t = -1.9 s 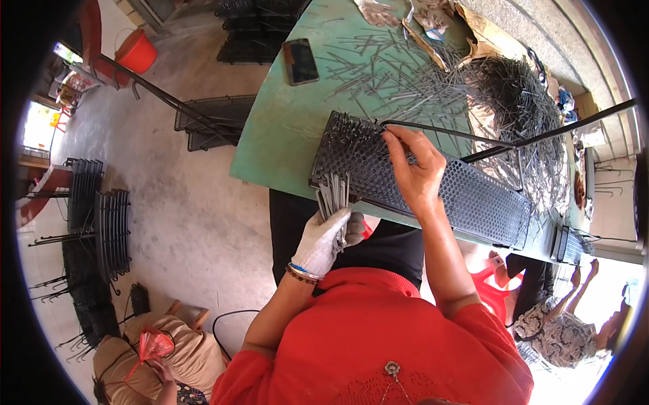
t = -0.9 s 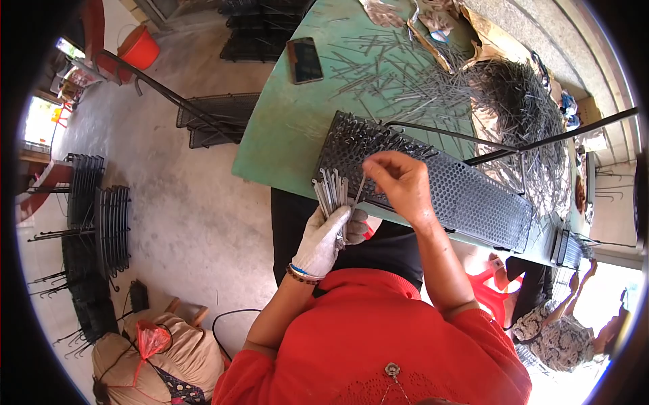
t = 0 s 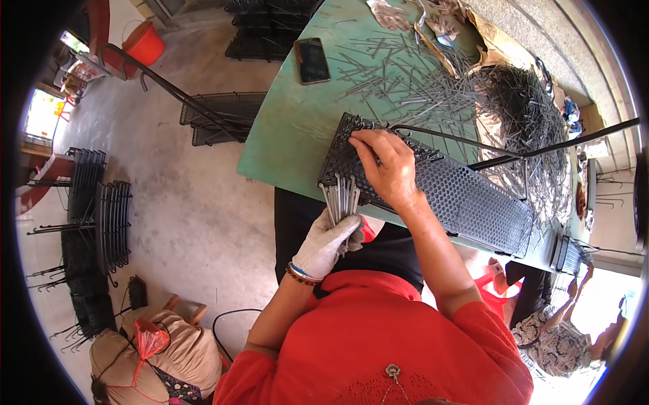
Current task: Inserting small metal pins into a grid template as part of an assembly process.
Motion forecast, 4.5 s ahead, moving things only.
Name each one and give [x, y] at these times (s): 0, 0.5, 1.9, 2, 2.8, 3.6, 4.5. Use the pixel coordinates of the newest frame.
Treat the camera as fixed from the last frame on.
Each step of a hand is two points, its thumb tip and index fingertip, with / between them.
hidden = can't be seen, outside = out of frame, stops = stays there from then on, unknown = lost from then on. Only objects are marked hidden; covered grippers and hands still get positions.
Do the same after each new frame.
bundle of metal pins: [341, 201] [336, 199] [327, 199] [327, 199] [333, 202] [335, 202] hidden
hooked metal pin: hidden hidden [366, 156] [366, 156] [371, 139] hidden hidden
left hand: [354, 217]/[355, 213] [347, 212]/[352, 210] [340, 209]/[343, 206] [340, 210]/[343, 206] [347, 212]/[351, 210] [346, 213]/[350, 210] unknown
right hand: [357, 142]/[359, 134] [357, 155]/[359, 144] [380, 133]/[379, 131] [381, 132]/[379, 131] [377, 132]/[380, 129] [377, 152]/[379, 149] [366, 142]/[369, 136]

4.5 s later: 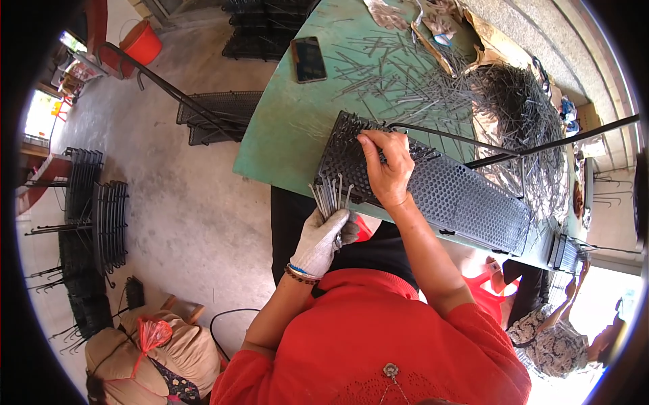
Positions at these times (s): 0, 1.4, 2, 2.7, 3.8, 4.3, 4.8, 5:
bundle of metal pins: hidden [334, 201] [335, 202] [338, 201] [349, 201] stops
right hand: [362, 140]/[365, 134] [358, 152]/[356, 141] [356, 157]/[357, 145] [356, 158]/[357, 145] [408, 141]/[411, 133] [382, 148]/[386, 140] [376, 154]/[378, 143] [378, 155]/[379, 144]

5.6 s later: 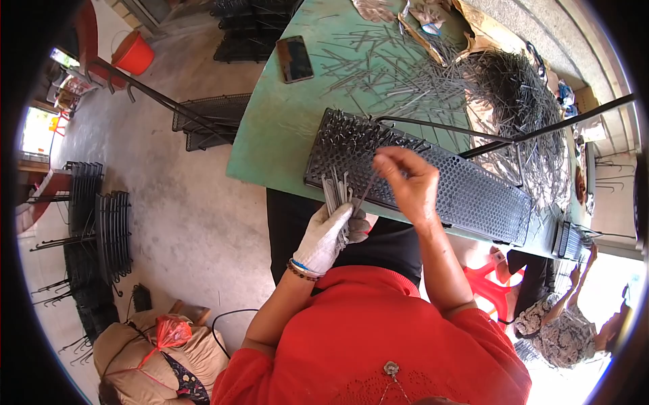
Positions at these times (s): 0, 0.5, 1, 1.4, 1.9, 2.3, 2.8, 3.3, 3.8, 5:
hooked metal pin: [365, 190] [381, 130] hidden hidden hidden hidden hidden hidden hidden hidden
hooked metal pin: hidden hidden hidden hidden [358, 199] [395, 135] hidden hidden hidden hidden
hooked metal pin: hidden hidden hidden hidden hidden hidden hidden [360, 190] [366, 189] [379, 144]
right hand: [379, 160]/[379, 152] [386, 137]/[390, 128] [374, 154]/[375, 142] [372, 154]/[371, 143] [360, 188]/[360, 185] [402, 131]/[405, 123] unknown

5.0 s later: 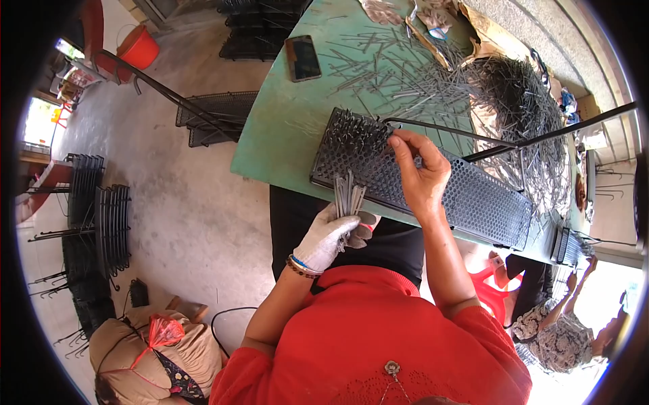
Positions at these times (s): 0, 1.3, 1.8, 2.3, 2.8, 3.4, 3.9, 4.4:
bundle of metal pins: [347, 199] [349, 201] [348, 201] [348, 200] [339, 200] [313, 199] stops
left hand: [354, 214]/[361, 205] [356, 214]/[362, 212] [354, 218]/[361, 214] [353, 218]/[360, 217] [345, 218]/[354, 214] [326, 214]/[330, 203] [313, 205]/[319, 203] [317, 205]/[324, 202]
right hand: [391, 143]/[394, 134] [369, 152]/[371, 143] [365, 154]/[368, 144] [372, 159]/[376, 148] [359, 162]/[358, 164] [335, 134]/[336, 124] [332, 136]/[332, 125] [333, 150]/[328, 135]

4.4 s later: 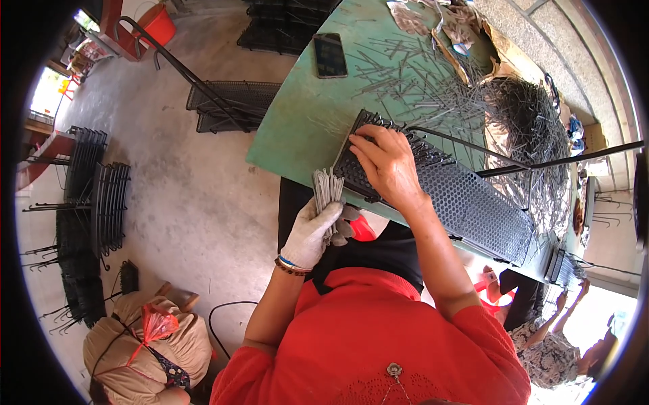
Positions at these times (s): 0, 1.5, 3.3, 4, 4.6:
right hand: [359, 151]/[356, 136] [352, 187]/[351, 185] [374, 137]/[375, 129] [376, 138]/[377, 130] [366, 149]/[366, 137]

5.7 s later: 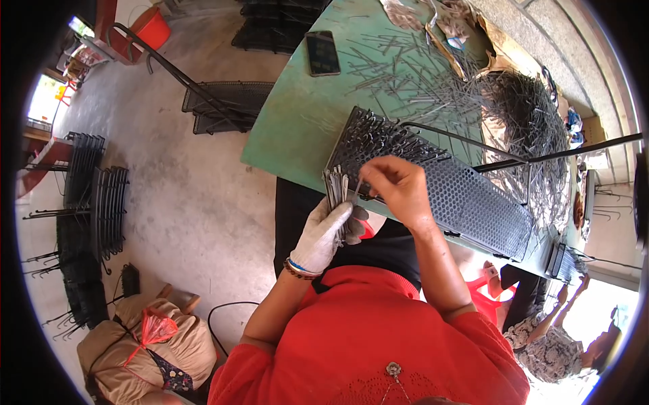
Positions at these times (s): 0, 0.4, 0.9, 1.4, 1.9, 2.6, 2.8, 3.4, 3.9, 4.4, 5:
bundle of metal pins: [337, 192] [342, 194] [342, 194] [350, 196] [363, 201] [362, 200] [363, 199] [355, 196] stops
hooked metal pin: [357, 191] [383, 141] hidden hidden hidden hidden hidden hidden hidden hidden hidden
hooked metal pin: hidden hidden hidden hidden hidden hidden hidden [369, 198] [383, 149] [374, 155] hidden
left hand: [345, 204]/[353, 200] [350, 205]/[356, 203] [345, 204]/[352, 207] [350, 207]/[357, 210] [363, 216]/[369, 212] [361, 207]/[369, 211] [364, 210]/[369, 212] [353, 206]/[359, 211] stops
right hand: [366, 172]/[364, 169] [389, 139]/[392, 131] [372, 151]/[376, 144] [372, 156]/[375, 147] [370, 179]/[370, 177] [371, 176]/[371, 176] [373, 178]/[374, 175] [380, 170]/[382, 171] [395, 140]/[399, 134] [386, 147]/[389, 140] [378, 161]/[382, 152]

